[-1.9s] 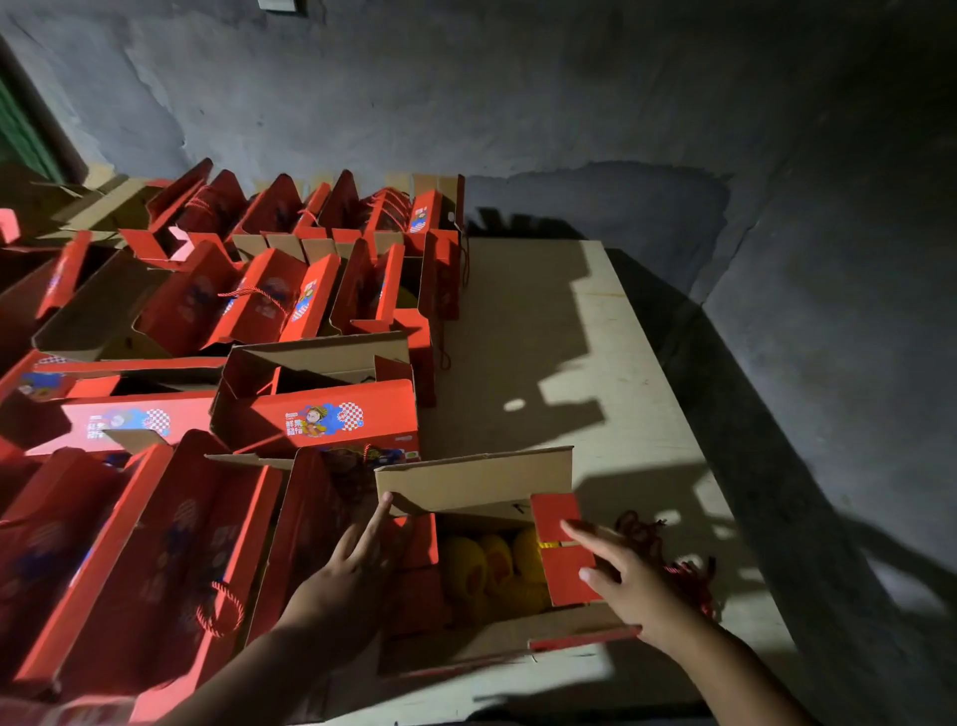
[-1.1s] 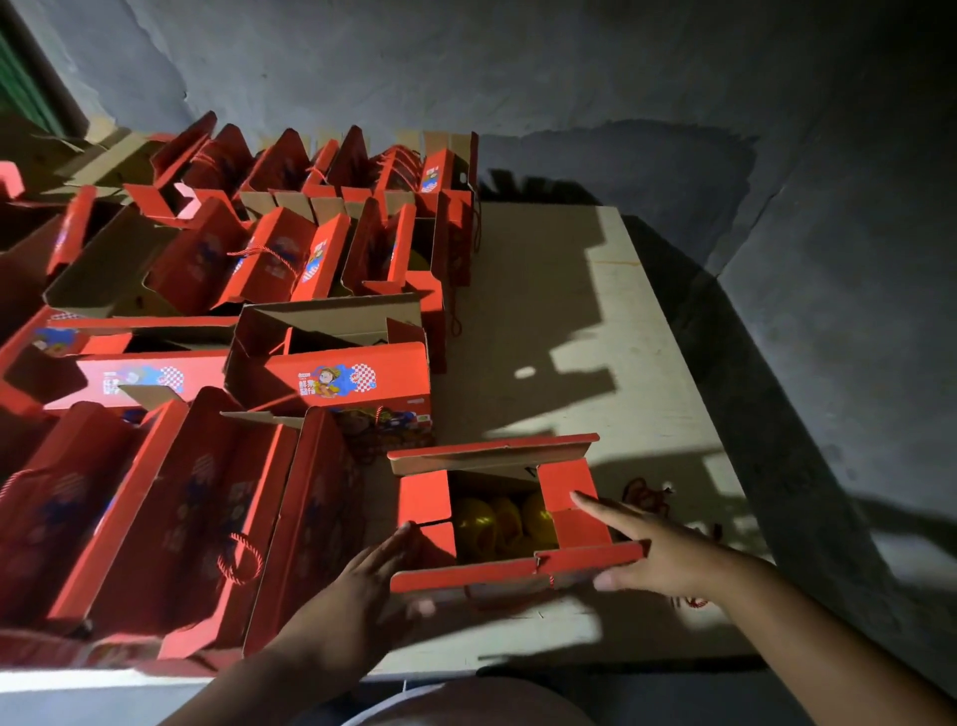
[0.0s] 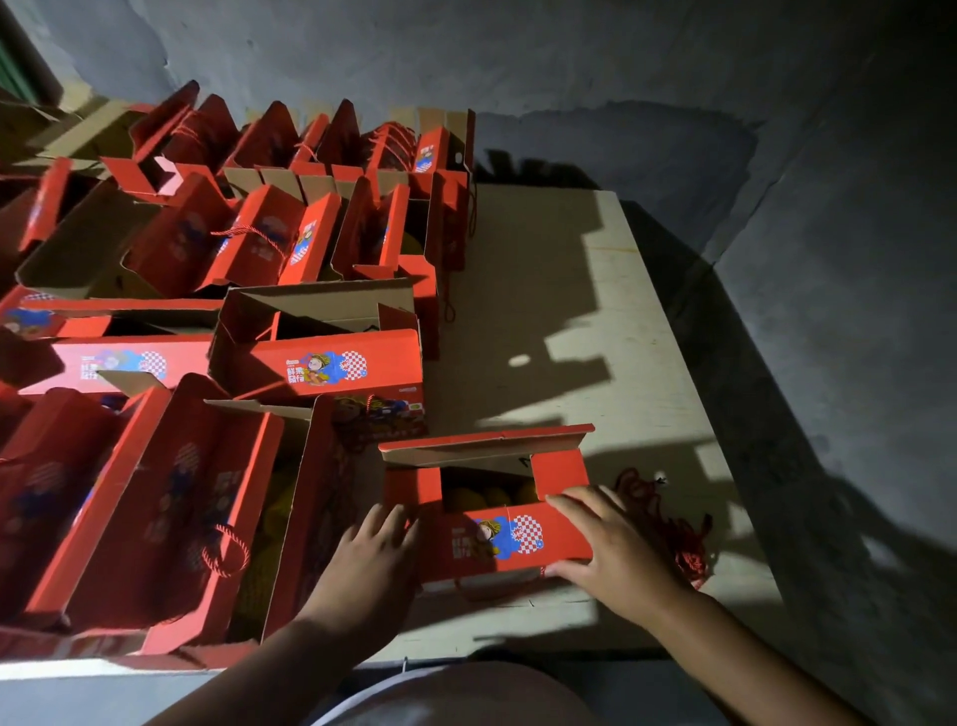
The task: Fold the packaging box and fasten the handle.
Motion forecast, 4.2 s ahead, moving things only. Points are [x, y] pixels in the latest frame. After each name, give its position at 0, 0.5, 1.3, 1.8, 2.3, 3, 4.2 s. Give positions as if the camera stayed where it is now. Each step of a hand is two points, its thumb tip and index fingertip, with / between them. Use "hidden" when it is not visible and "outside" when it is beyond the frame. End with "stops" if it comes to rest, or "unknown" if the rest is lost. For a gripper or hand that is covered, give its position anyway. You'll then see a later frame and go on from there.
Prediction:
left hand: [405, 619]/[417, 533] [408, 546]/[425, 511] [405, 529]/[392, 449] [406, 525]/[403, 457] [434, 510]/[435, 453] [454, 515]/[445, 458] [374, 594]/[384, 588]
right hand: [541, 568]/[549, 493] [560, 513]/[554, 483] [573, 467]/[590, 419] [565, 487]/[572, 435] [544, 496]/[537, 450] [530, 500]/[529, 445] [609, 571]/[612, 501]

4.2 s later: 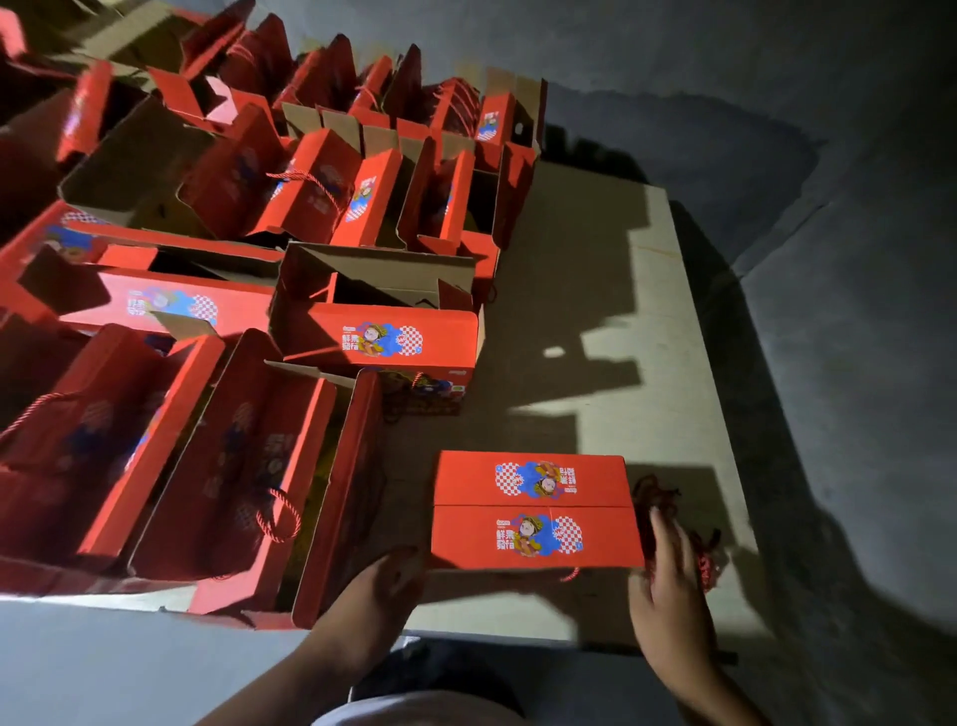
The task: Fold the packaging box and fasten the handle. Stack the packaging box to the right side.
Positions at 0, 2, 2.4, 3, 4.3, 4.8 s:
red cardboard gift box: [534, 516] [561, 485] [622, 423] hidden hidden [654, 194]
right hand: [640, 579]/[654, 514] [576, 460]/[538, 429] [624, 363]/[611, 353] unknown

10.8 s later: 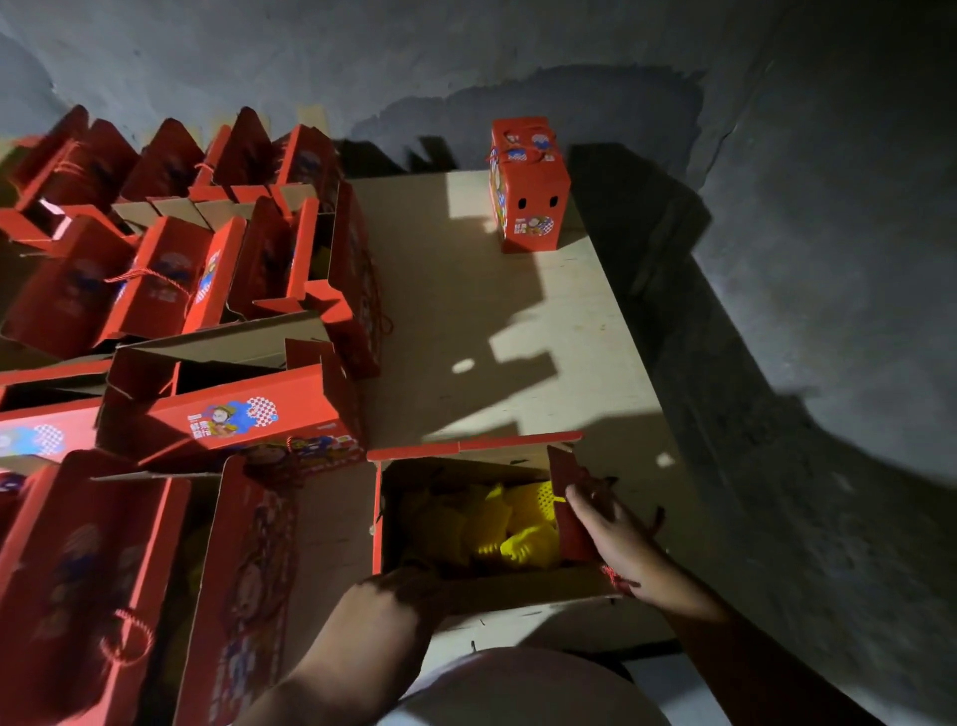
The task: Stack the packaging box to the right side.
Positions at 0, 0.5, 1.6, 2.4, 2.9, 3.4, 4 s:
left hand: [424, 642]/[458, 623] [350, 574]/[337, 501] [379, 582]/[381, 521] [401, 617]/[403, 546] [408, 591]/[403, 520] [381, 491]/[372, 428] [412, 525]/[414, 464]
right hand: [572, 478]/[583, 488] [544, 501]/[570, 491] [570, 565]/[554, 505] [543, 575]/[548, 499] [546, 570]/[551, 497] [529, 465]/[539, 420] [531, 509]/[515, 455]

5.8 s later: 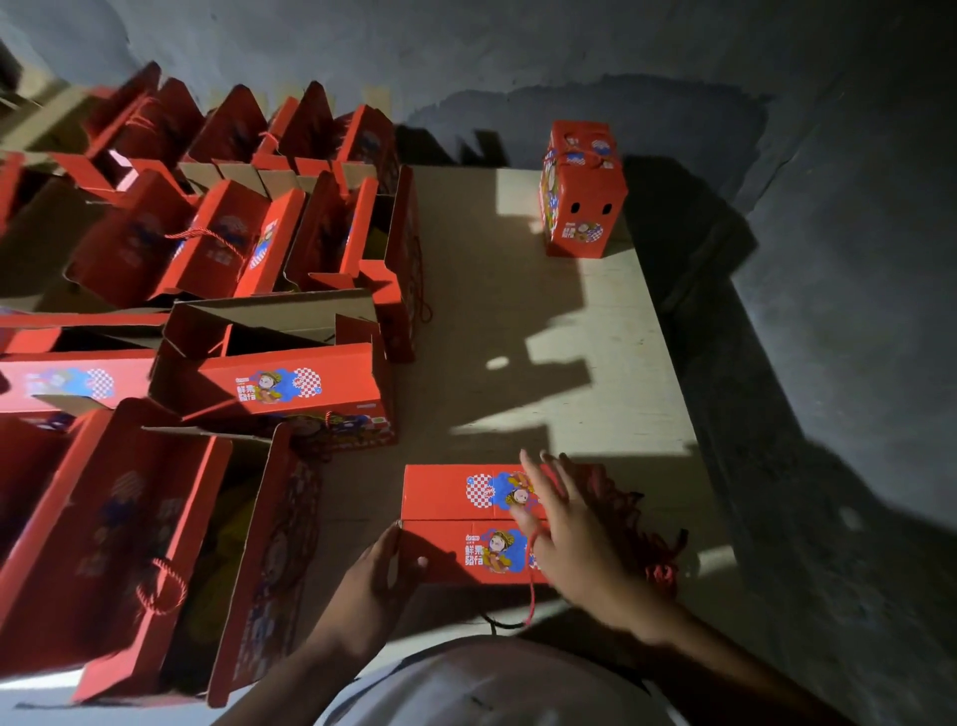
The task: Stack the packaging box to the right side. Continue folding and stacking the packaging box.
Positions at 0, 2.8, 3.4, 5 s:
red cardboard gift box: [501, 524] [597, 277] [609, 281] [609, 281]
red cardboard gift box: [274, 374] [282, 342] [281, 359] [464, 531]
left hand: [425, 561]/[426, 528] [385, 353]/[377, 315] [365, 374]/[371, 347] [375, 548]/[343, 473]
right hand: [515, 511]/[524, 456] [585, 252]/[594, 231] [525, 469]/[528, 442] [543, 547]/[553, 478]

